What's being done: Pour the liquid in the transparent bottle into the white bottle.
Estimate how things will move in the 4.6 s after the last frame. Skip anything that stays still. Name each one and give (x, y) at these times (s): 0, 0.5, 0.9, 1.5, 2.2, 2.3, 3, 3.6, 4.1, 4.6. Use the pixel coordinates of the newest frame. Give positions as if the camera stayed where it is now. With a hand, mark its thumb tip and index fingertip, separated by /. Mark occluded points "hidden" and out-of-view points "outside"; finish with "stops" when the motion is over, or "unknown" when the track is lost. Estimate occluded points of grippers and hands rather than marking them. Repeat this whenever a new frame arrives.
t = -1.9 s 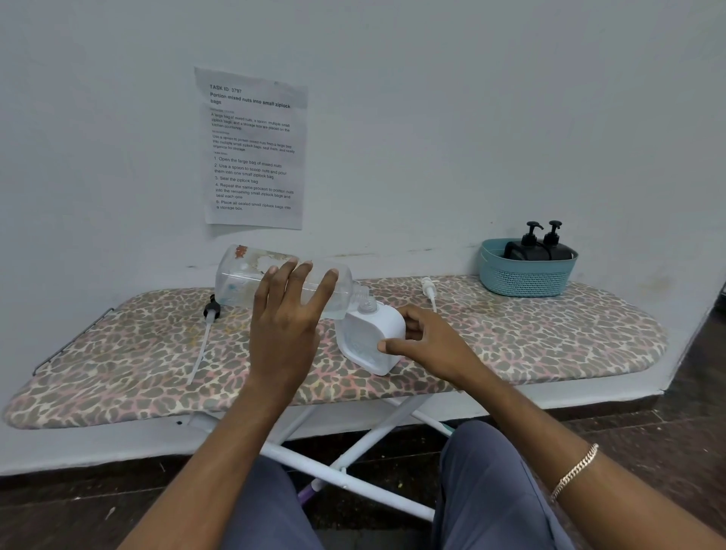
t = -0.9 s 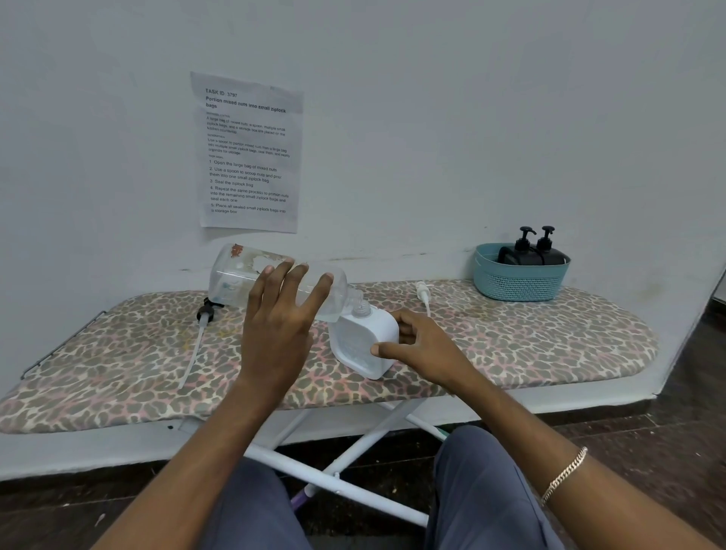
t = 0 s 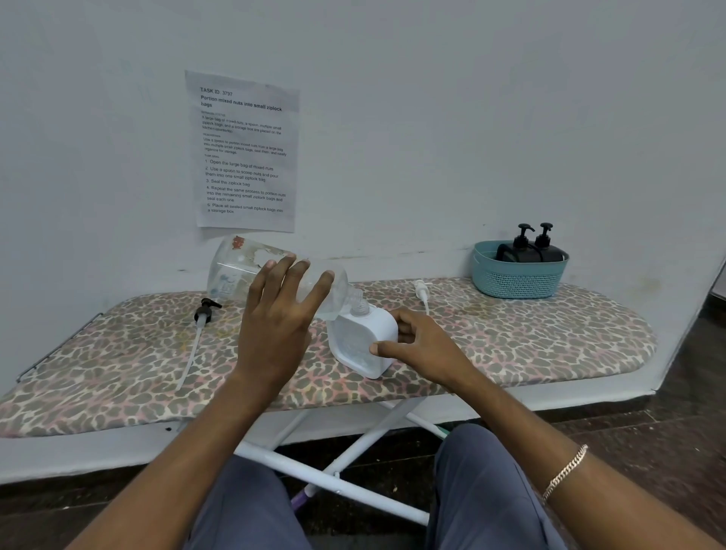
transparent plastic bottle: (281, 280) (283, 275) (284, 274) (287, 271) (291, 264) (293, 263) (303, 253) (315, 244) (329, 236) (341, 232)
left hand: (276, 307)/(312, 270) (273, 307)/(314, 267) (276, 303)/(315, 266) (278, 295)/(319, 263) (282, 287)/(323, 262) (284, 286)/(324, 261) (312, 269)/(336, 260) (325, 259)/(349, 255) (333, 257)/(358, 255) (342, 253)/(366, 256)

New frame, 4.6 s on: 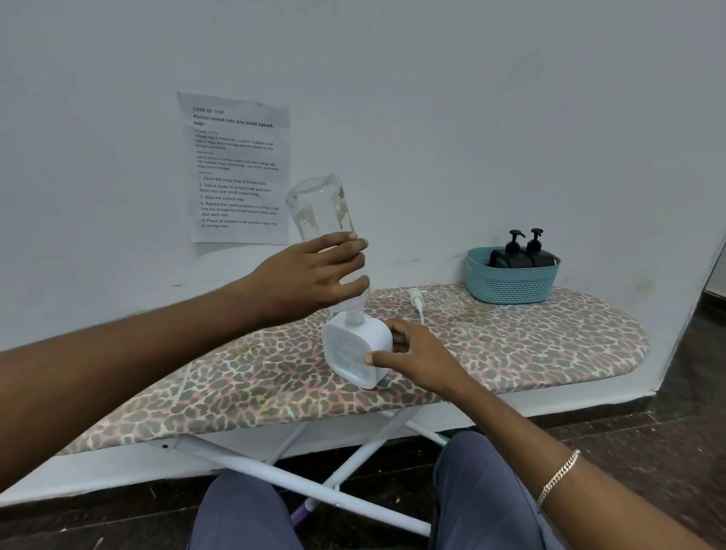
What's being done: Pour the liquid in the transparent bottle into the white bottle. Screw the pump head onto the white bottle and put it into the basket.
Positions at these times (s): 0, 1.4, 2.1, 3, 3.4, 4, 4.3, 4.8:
transparent plastic bottle: (331, 245) (261, 289) (251, 300) stops
white square dispenser bottle: (357, 349) (358, 349) (358, 349) (354, 336) stops
white pump head: (416, 299) (416, 299) (416, 299) (416, 299) (415, 298) (414, 297) (389, 253) (353, 228)
left hand: (332, 265)/(356, 268) (278, 289)/(245, 264) (276, 301)/(232, 286) (375, 317)/(334, 299) (374, 334)/(339, 307) (357, 336)/(338, 313) stops
right hand: (365, 356)/(370, 330) (366, 354)/(371, 328) (365, 354)/(372, 328) (351, 344)/(375, 343) (405, 316)/(394, 306) (404, 300)/(424, 293) (388, 257)/(396, 262) (360, 231)/(354, 230)

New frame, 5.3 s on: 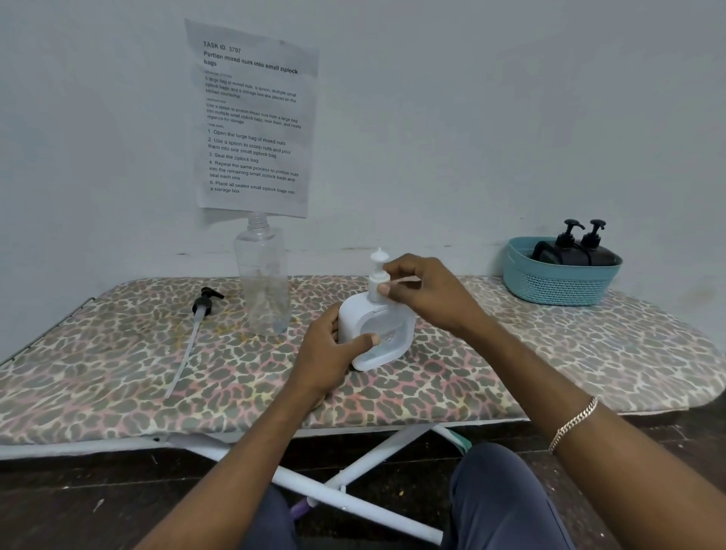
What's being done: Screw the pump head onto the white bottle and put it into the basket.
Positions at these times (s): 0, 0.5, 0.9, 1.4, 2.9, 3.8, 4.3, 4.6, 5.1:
white square dispenser bottle: (377, 330) (377, 331) (377, 331) (377, 331) (376, 331) (373, 331) (379, 328) (393, 315) (494, 223)
white pump head: (379, 276) (377, 281) (380, 280) (379, 281) (381, 283) (379, 282) (382, 285) (397, 274) (505, 179)
left hand: (373, 335)/(362, 304) (376, 334)/(363, 303) (377, 333)/(364, 302) (376, 334)/(364, 304) (380, 331)/(364, 300) (378, 332)/(364, 301) (378, 331)/(354, 307) (385, 315)/(370, 285) (483, 220)/(473, 193)
right hand: (379, 284)/(379, 276) (377, 298)/(368, 270) (361, 294)/(373, 281) (359, 293)/(375, 286) (374, 300)/(374, 286) (368, 294)/(380, 275) (394, 317)/(381, 286) (405, 309)/(407, 289) (517, 214)/(516, 208)

